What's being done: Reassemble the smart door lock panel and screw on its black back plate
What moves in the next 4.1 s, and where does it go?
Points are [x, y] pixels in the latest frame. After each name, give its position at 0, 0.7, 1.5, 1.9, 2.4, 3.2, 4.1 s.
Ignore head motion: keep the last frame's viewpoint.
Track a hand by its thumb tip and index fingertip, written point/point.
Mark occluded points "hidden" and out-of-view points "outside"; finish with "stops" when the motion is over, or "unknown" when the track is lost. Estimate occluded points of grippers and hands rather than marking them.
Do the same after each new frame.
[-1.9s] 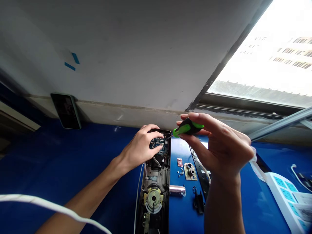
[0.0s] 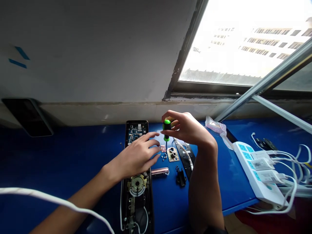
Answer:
green and black screwdriver: [167, 133] [166, 132] [166, 131] [167, 131] [167, 130] [182, 130] [188, 131]
tiny screw: hidden hidden hidden hidden [162, 153] [168, 157] [174, 157]
left hand: [160, 155]/[163, 152] [154, 149]/[159, 147] [153, 148]/[156, 146] [156, 151]/[159, 148] [156, 151]/[158, 148] [167, 162]/[161, 160] [162, 152]/[162, 159]
right hand: [163, 133]/[164, 124] [163, 132]/[162, 122] [164, 130]/[164, 122] [165, 129]/[164, 122] [164, 129]/[164, 122] [181, 125]/[182, 116] [188, 126]/[188, 118]

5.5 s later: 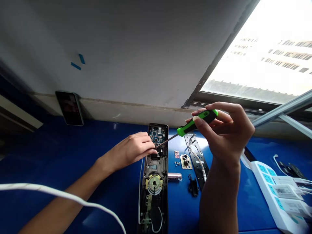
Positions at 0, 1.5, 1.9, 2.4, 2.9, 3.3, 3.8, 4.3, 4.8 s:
green and black screwdriver: [189, 127] [165, 123] [161, 125] [158, 126] [160, 132] [157, 132] [166, 134] [166, 132] [151, 130]
left hand: [156, 151]/[151, 153] [152, 147]/[152, 134] stops
right hand: [194, 121]/[208, 109] [162, 133]/[170, 105] [160, 135]/[164, 107] [166, 129]/[164, 109] [162, 134]/[163, 117] [161, 135]/[161, 120] [163, 138]/[161, 125] [161, 134]/[157, 124] [156, 137]/[149, 116]

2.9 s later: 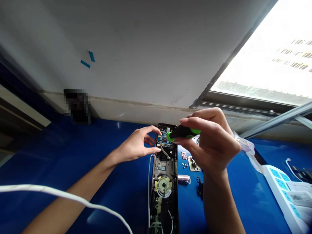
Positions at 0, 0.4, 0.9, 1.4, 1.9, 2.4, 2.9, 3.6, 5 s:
green and black screwdriver: [179, 133] [176, 132] [184, 135] [183, 133] [169, 130] [163, 134] [171, 132] [177, 130] [175, 131]
right hand: [179, 134]/[185, 117] [178, 135]/[184, 120] [178, 139]/[178, 125] [176, 134]/[174, 124] [171, 138]/[169, 116] [165, 141]/[164, 121] [175, 136]/[174, 116] [183, 132]/[178, 113] [176, 135]/[178, 114]

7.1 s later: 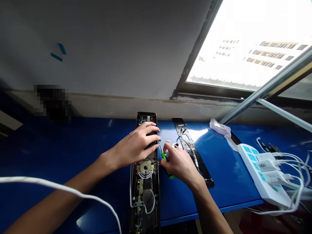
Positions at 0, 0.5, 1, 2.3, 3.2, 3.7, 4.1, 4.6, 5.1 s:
green and black screwdriver: [165, 159] [162, 165] stops
thin white lock cable: [131, 175] [131, 175] [131, 175] [127, 163] [126, 159] [126, 157] [127, 159] stops
left hand: [158, 145]/[162, 142] [155, 143]/[160, 140] [138, 133]/[141, 132] [130, 143]/[131, 139] [138, 136]/[134, 133] [134, 136]/[131, 131] [136, 139]/[135, 131] [139, 140]/[137, 130] [140, 138]/[135, 130]
right hand: [165, 158]/[165, 153] [161, 145]/[164, 147] [151, 132]/[152, 135] [147, 132]/[146, 134] [150, 132]/[138, 128] [138, 134]/[138, 131] [144, 131]/[136, 130] [152, 130]/[139, 128] [146, 126]/[140, 127]

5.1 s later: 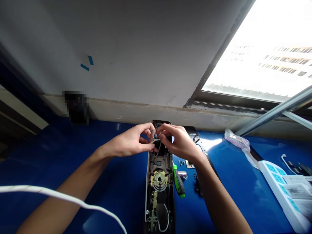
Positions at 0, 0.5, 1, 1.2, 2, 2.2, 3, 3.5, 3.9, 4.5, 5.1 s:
left hand: [157, 148]/[153, 140] [157, 150]/[153, 141] [154, 148]/[151, 142] [153, 147]/[150, 143] [150, 141]/[148, 139] [151, 140]/[148, 136] [152, 134]/[149, 134] [152, 140]/[150, 138] [153, 153]/[150, 143] [152, 192]/[145, 169] [155, 210]/[146, 186]
right hand: [163, 136]/[157, 137] [162, 142]/[156, 138] [160, 144]/[153, 144] [157, 145]/[155, 145] [156, 142]/[152, 144] [156, 142]/[152, 145] [156, 143]/[154, 147] [156, 143]/[152, 145] [156, 147]/[150, 149] [162, 198]/[156, 196] outside

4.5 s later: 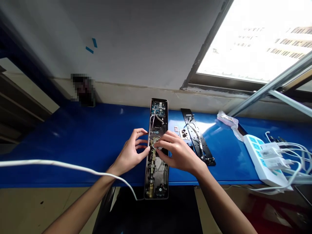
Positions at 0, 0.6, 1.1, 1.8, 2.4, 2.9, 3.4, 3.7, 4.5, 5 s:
black wire with white connector: hidden hidden hidden [167, 126] [174, 114] [166, 115] [164, 114] stops
left hand: [151, 148]/[146, 133] [153, 159]/[146, 146] [152, 157]/[145, 142] [165, 122]/[169, 122] [164, 107]/[167, 105] [162, 108]/[167, 107] [162, 109]/[166, 108] [162, 108]/[166, 108] [164, 107]/[166, 108] [163, 109]/[165, 108]
right hand: [159, 149]/[154, 149] [163, 173]/[166, 179] [162, 177]/[165, 174] [165, 128]/[166, 124] [173, 120]/[175, 118] [168, 118]/[166, 117] [167, 118]/[164, 117] [168, 118]/[165, 118] [166, 114]/[168, 111] [166, 115]/[169, 111]

